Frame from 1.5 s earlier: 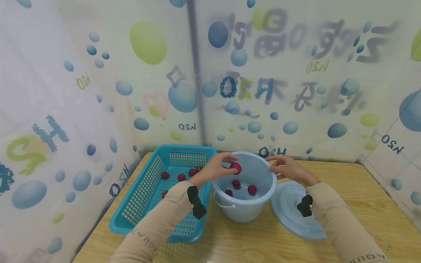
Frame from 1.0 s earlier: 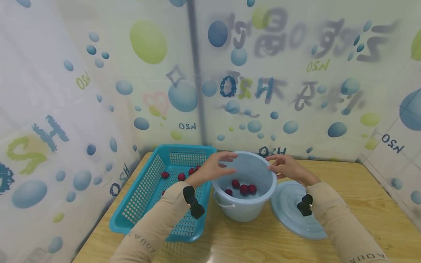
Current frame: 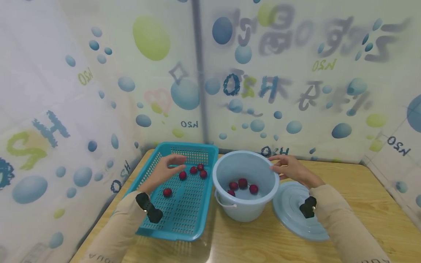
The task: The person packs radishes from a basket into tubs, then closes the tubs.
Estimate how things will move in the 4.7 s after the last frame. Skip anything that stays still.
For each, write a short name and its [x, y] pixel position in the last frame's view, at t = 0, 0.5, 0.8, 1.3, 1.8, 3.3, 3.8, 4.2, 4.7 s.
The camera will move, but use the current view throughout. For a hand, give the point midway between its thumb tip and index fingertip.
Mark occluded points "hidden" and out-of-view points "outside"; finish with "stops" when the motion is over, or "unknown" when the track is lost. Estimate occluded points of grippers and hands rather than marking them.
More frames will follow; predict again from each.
red radish: [167, 193] [167, 193] [167, 193] [167, 193] [167, 192] [186, 172] [198, 169] [206, 165] [223, 163]
left hand: [182, 163] [173, 173] [170, 178] [167, 186] [166, 191] [185, 173] [197, 168] [206, 164] [222, 162]

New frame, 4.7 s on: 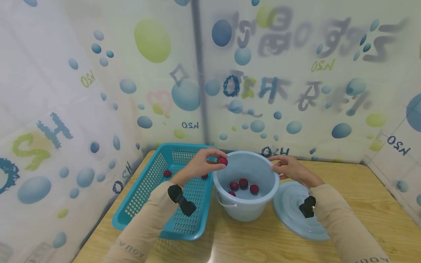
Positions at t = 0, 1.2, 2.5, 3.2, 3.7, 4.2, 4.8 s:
red radish: [222, 161] [259, 196] stops
left hand: [223, 162] [238, 167] [200, 160] [182, 165] [180, 171] [182, 174] [181, 176]

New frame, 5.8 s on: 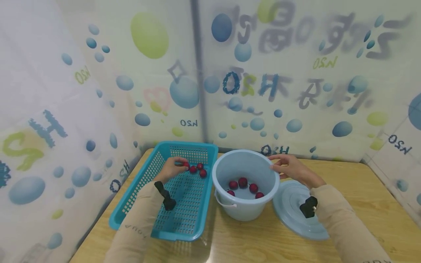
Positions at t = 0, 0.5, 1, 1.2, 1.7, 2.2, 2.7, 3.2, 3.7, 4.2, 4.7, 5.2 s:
red radish: [186, 165] [190, 161] [197, 160] [199, 159] [209, 155] [221, 154] [233, 159] [239, 165] [247, 190] stops
left hand: [184, 165] [189, 161] [196, 159] [198, 158] [206, 154] [219, 152] [231, 156] [238, 163] [239, 165] [232, 160] [210, 154] [198, 160]

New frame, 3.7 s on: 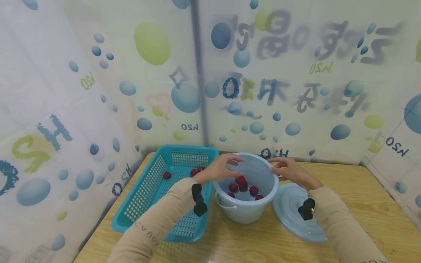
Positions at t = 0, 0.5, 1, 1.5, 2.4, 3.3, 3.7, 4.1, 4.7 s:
red radish: [204, 176] [204, 176] [204, 176] [204, 176] [204, 176] [203, 179] [203, 179] [202, 176] [199, 168]
left hand: [239, 168] [232, 162] [210, 156] [199, 163] [202, 174] [200, 177] [199, 178] [199, 175] [196, 167]

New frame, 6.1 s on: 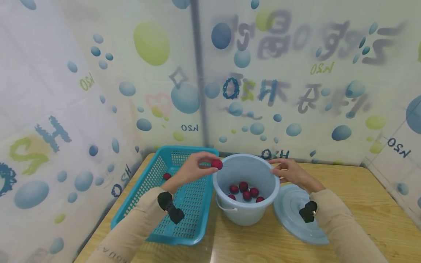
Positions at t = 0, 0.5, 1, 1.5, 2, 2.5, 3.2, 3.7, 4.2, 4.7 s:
red radish: [216, 164] [228, 168] [236, 168] [241, 184] hidden hidden hidden hidden hidden hidden
left hand: [215, 165] [227, 169] [236, 169] [241, 168] [238, 166] [213, 153] [194, 160] [192, 170] stops

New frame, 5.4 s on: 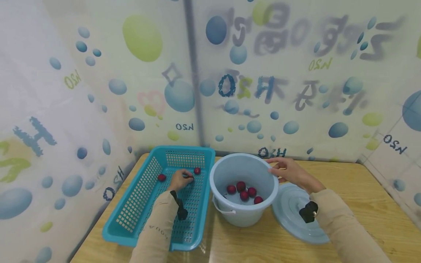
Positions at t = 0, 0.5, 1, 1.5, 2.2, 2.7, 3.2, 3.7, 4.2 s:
red radish: [187, 176] [187, 176] [187, 167] [193, 161] [206, 159] [221, 161] [232, 164] [234, 170] [246, 199]
left hand: [188, 178] [187, 178] [186, 168] [192, 161] [205, 159] [219, 160] [231, 165] [234, 169] [236, 171]

